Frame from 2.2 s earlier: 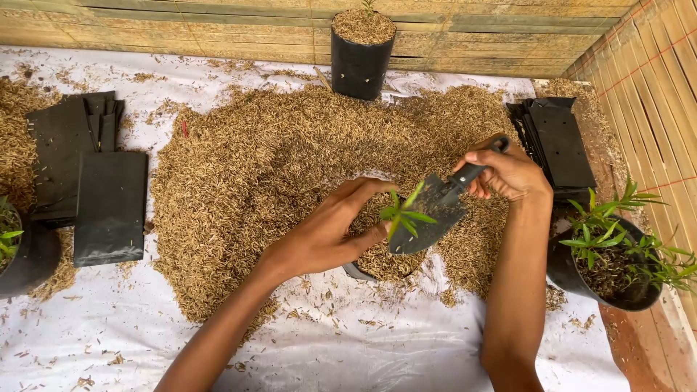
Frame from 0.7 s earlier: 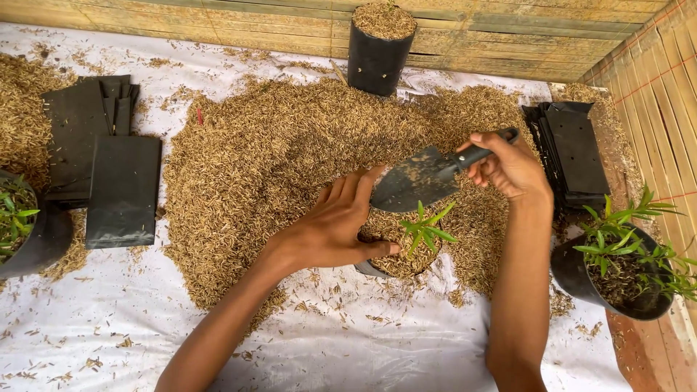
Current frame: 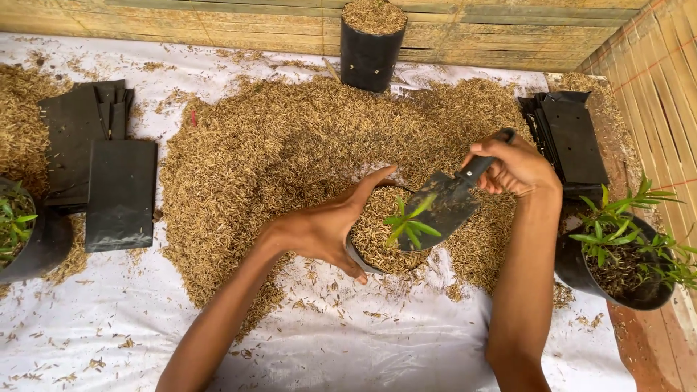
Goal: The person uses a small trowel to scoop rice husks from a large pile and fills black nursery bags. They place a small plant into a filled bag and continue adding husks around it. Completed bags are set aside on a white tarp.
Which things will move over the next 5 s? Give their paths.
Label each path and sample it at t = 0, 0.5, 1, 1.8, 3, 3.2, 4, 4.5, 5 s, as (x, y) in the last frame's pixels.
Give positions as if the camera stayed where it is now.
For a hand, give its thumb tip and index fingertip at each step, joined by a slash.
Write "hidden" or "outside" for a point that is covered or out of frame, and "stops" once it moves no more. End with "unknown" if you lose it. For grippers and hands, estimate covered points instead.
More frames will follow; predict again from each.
small dark garden trowel: (456, 193) (443, 193) (437, 197) (440, 195) (449, 187) (452, 187) (461, 187) (461, 186) (480, 182)
filled black nursery bag with seedling: (388, 232) (385, 236) (386, 230) (386, 223) (393, 216) (394, 216) (399, 220) (404, 213) (409, 221)
left hand: (366, 287)/(392, 164) (381, 285)/(360, 186) (386, 286)/(347, 183) (400, 265)/(346, 206) (400, 266)/(349, 206) (404, 287)/(348, 224) (388, 268)/(364, 182) (409, 261)/(366, 202) (399, 279)/(359, 196)
right hand: (470, 152)/(465, 166) (465, 149)/(454, 160) (458, 154)/(447, 164) (467, 154)/(455, 162) (476, 148)/(464, 157) (475, 150)/(469, 159) (491, 148)/(478, 157) (495, 149)/(481, 159) (510, 147)/(501, 159)

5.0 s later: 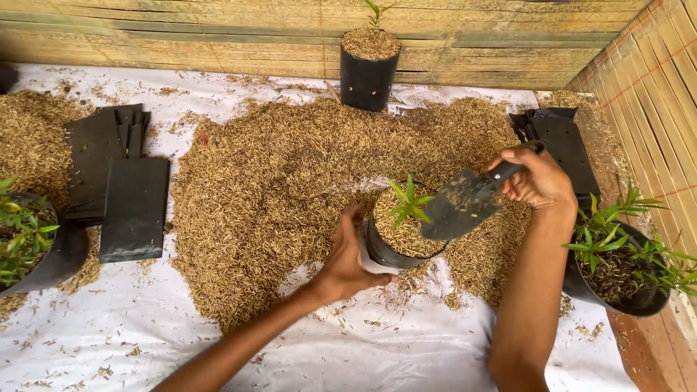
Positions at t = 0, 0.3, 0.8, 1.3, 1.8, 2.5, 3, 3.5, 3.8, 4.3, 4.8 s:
small dark garden trowel: (476, 193) (473, 157) (461, 164) (421, 170) (411, 216) stops
filled black nursery bag with seedling: (406, 228) (410, 225) (406, 226) (296, 122) (266, 27) (247, 30) (302, 52) (321, 57) stops
black plastic nursery bag without plant: (568, 150) (568, 150) (568, 150) (568, 150) (568, 150) (568, 150) (568, 150) (568, 150) (568, 150) (574, 151) (415, 203)
left hand: (397, 284)/(359, 204) (397, 273)/(385, 182) (395, 275)/(378, 190) (289, 185)/(255, 92) (278, 87)/(236, 15) (271, 74)/(217, 17) (318, 84)/(275, 28) (329, 95)/(290, 40) (324, 98)/(298, 58) (325, 131)/(325, 98) (423, 262)/(407, 187)
right hand: (500, 157)/(492, 168) (512, 130)/(500, 140) (497, 139)/(488, 148) (456, 168)/(441, 157) (379, 161)/(363, 139) (300, 84)/(315, 97) (320, 78)/(335, 54) (366, 105)/(353, 80) (512, 119)/(567, 100) (562, 150)/(564, 154) (418, 172)/(411, 169)

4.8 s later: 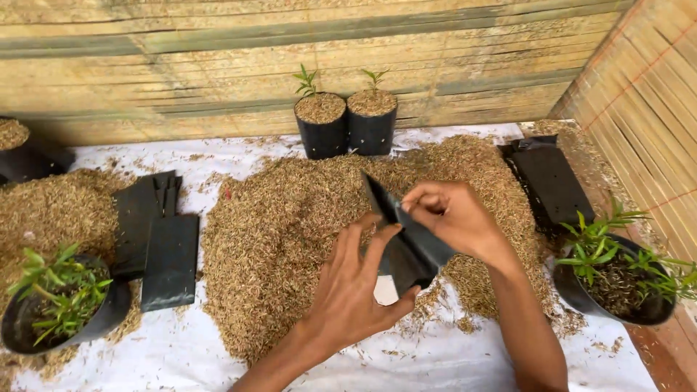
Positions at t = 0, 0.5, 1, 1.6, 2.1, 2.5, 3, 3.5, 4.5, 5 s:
small dark garden trowel: (411, 251) (411, 251) (411, 251) (411, 251) (411, 251) (406, 253) (410, 253) (407, 252) (381, 225) (369, 213)
black plastic nursery bag without plant: (406, 240) (398, 275) (393, 273) (395, 276) (381, 246) (340, 223) (323, 225) (329, 229) (357, 254) (389, 264)
left hand: (417, 291)/(395, 227) (379, 266)/(383, 263) (360, 254)/(370, 248) (369, 257)/(372, 249) (341, 244)/(347, 243) (300, 216)/(308, 206) (289, 203)/(295, 193) (289, 203)/(295, 186) (310, 234)/(327, 225) (354, 241)/(366, 226)
right hand: (407, 212)/(400, 211) (417, 214)/(407, 200) (398, 295)/(382, 273) (413, 315)/(380, 256) (436, 238)/(432, 212) (433, 260)/(427, 249) (436, 253)/(434, 255) (429, 259)/(416, 254) (362, 246)/(361, 241) (387, 221)/(390, 229)

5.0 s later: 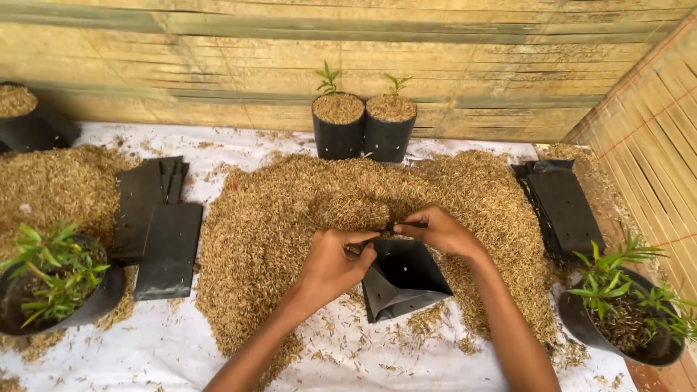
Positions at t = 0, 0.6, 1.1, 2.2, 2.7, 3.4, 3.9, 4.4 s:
small dark garden trowel: (381, 222) (430, 204) (439, 234) (412, 263) (377, 266) (387, 264) (398, 260) (397, 265)
black plastic nursery bag without plant: (401, 279) (396, 257) (378, 253) (384, 261) (370, 280) (380, 277) (383, 279) (388, 278)
left hand: (367, 251)/(381, 237) (359, 236)/(368, 230) (350, 226)/(352, 223) (355, 245)/(352, 228) (353, 258)/(353, 260) (344, 249)/(353, 243) (345, 259)/(359, 245) (358, 269)/(368, 233)
right hand: (399, 233)/(400, 241) (454, 216)/(446, 218) (466, 243)/(457, 237) (436, 267)/(424, 250) (397, 279)/(381, 260) (393, 276)/(397, 261) (401, 267)/(401, 261) (392, 277)/(395, 284)

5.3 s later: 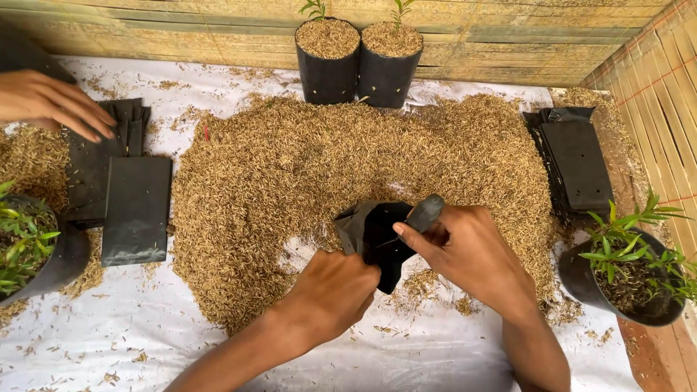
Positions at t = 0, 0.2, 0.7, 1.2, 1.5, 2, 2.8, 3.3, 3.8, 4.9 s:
small dark garden trowel: (408, 226) (405, 232) (418, 231) (552, 206) (485, 189) (449, 198) stops
black plastic nursery bag without plant: (377, 242) (374, 241) (380, 242) (380, 246) (386, 250) (375, 208) (377, 204) (373, 203) (383, 229) (385, 227)
left hand: (358, 283)/(352, 297) (350, 286)/(361, 301) (329, 235)/(342, 230) (319, 267)/(327, 251) (350, 326)/(355, 298) (378, 279)/(379, 247) (355, 257)/(355, 251) (340, 255)/(344, 251) (349, 274)/(348, 274) (350, 277)/(350, 272)
right hand: (398, 233)/(425, 248) (394, 243)/(396, 240) (420, 245)/(421, 223) (569, 180)/(570, 201) (491, 150)/(496, 176) (444, 172)/(455, 189) (397, 254)/(393, 253) (408, 251)/(403, 245) (411, 267)/(403, 257) (409, 268)/(404, 261)

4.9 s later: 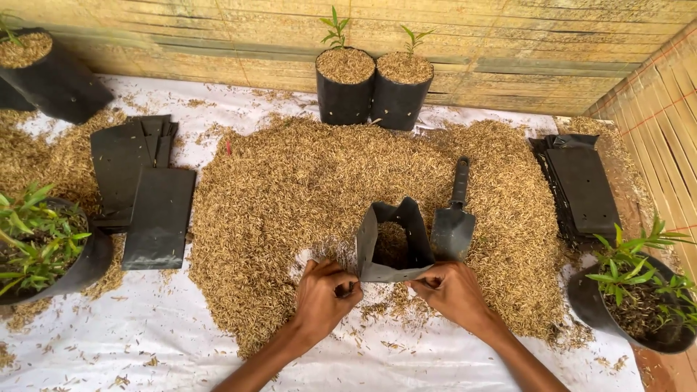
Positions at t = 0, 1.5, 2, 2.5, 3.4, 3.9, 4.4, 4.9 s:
small dark garden trowel: (456, 211) (431, 82) (395, 100) (384, 118) (398, 144) (399, 125) (396, 131) (380, 125)
right hand: (417, 283)/(412, 277) (421, 77)/(460, 47) (385, 104)/(405, 84) (376, 127)/(376, 120) (403, 160)/(393, 156) (402, 139)/(402, 134) (404, 145)/(406, 143) (387, 137)/(388, 136)

